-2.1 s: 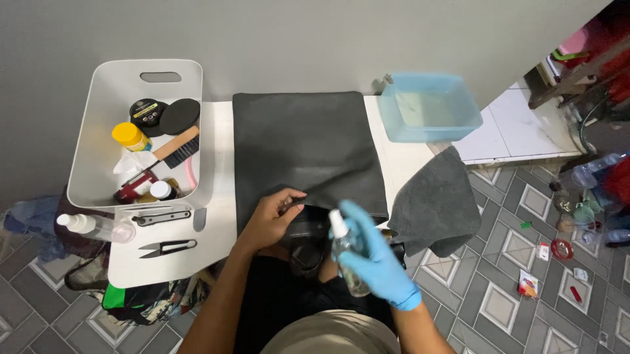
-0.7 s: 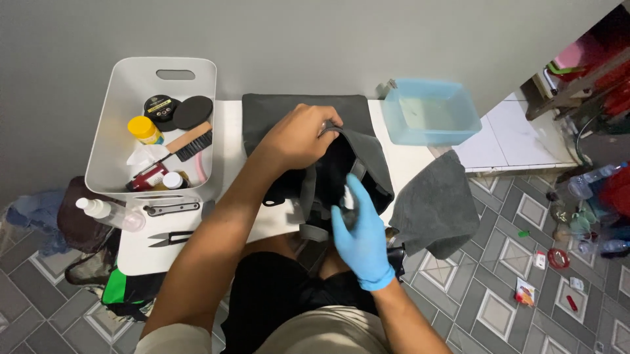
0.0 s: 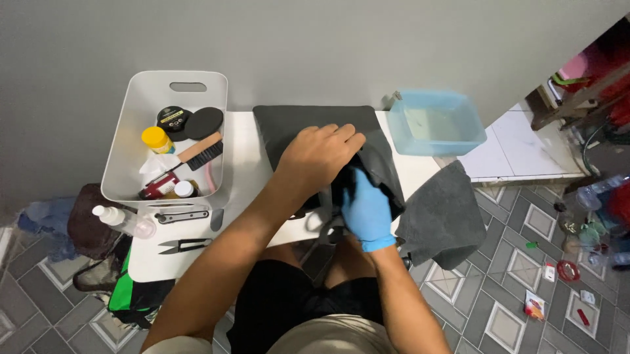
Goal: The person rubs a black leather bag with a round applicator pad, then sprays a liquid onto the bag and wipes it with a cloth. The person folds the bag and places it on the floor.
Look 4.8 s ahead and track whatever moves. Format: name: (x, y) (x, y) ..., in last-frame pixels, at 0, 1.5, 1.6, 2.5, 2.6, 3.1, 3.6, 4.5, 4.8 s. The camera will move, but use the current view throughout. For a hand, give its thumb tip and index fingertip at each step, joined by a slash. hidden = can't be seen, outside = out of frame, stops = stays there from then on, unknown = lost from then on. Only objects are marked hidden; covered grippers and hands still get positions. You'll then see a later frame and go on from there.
clear spray bottle with yellowish liquid: hidden (331, 206) (338, 227) (369, 185) (345, 191) (329, 208) (333, 239) (366, 239) (367, 240)
left hand: (341, 141)/(344, 151) (337, 179)/(346, 167) (329, 194)/(339, 171) (292, 222)/(299, 213) (290, 228)/(296, 219) (289, 214)/(290, 202) (321, 220)/(324, 209) (315, 242)/(331, 232) (318, 228)/(322, 221)
right hand: (346, 188)/(351, 169) (323, 212)/(328, 183) (329, 233)/(330, 205) (362, 183)/(365, 165) (340, 184)/(343, 164) (320, 215)/(323, 169) (323, 246)/(328, 199) (354, 244)/(359, 202) (355, 244)/(359, 204)

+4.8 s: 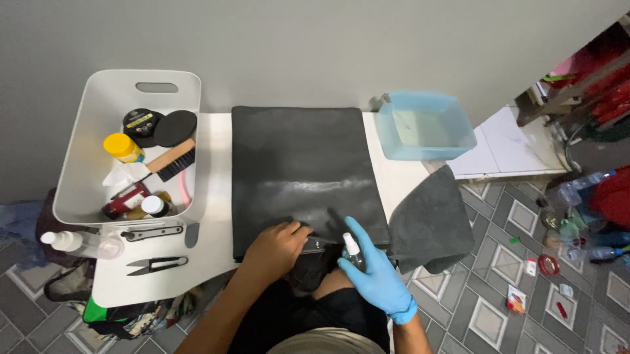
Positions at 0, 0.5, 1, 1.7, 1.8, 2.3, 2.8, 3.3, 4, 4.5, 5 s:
clear spray bottle with yellowish liquid: (354, 255) (364, 258) (373, 264) (375, 228) (371, 231) (362, 240) (353, 248) (344, 258) (391, 212) (416, 174) (414, 175)
left hand: (303, 239)/(308, 232) (312, 224)/(311, 223) (321, 153)/(309, 166) (320, 154)/(304, 174) (322, 155)/(306, 178) (325, 158)/(308, 179) (318, 189)/(336, 169) (340, 223)/(351, 206) (333, 245)/(338, 220) (263, 261)/(268, 234) (242, 272)/(264, 243)
right hand: (342, 260)/(347, 216) (352, 258)/(361, 222) (364, 255)/(386, 214) (363, 228)/(374, 204) (356, 227)/(365, 201) (311, 188)/(313, 163) (359, 274)/(360, 265) (331, 261)/(357, 207) (382, 217)/(394, 186) (405, 172)/(427, 158) (366, 251)/(386, 202)

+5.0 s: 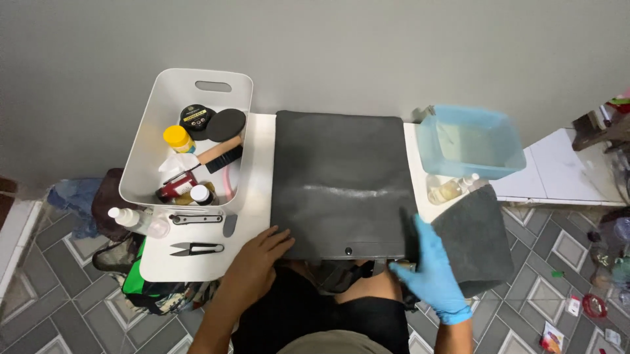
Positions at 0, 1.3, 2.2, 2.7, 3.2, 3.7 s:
black leather bag: (343, 187) (446, 322) (331, 285) (360, 291) (282, 303) outside
left hand: (269, 266)/(293, 241) (296, 227)/(314, 205) (343, 326)/(343, 284) outside outside outside
right hand: (393, 262)/(420, 215) (576, 280)/(608, 269) (412, 262)/(421, 246) (434, 253)/(444, 237) (380, 277)/(369, 246) (319, 306)/(296, 299)

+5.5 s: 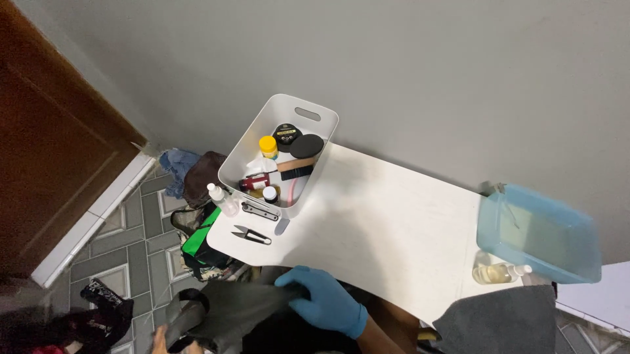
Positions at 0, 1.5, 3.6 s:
black leather bag: (234, 310) outside outside
left hand: (181, 329)/(184, 328) outside (203, 259)/(195, 260)
right hand: (293, 302)/(275, 286) (344, 259)/(333, 252) (388, 293)/(387, 292)

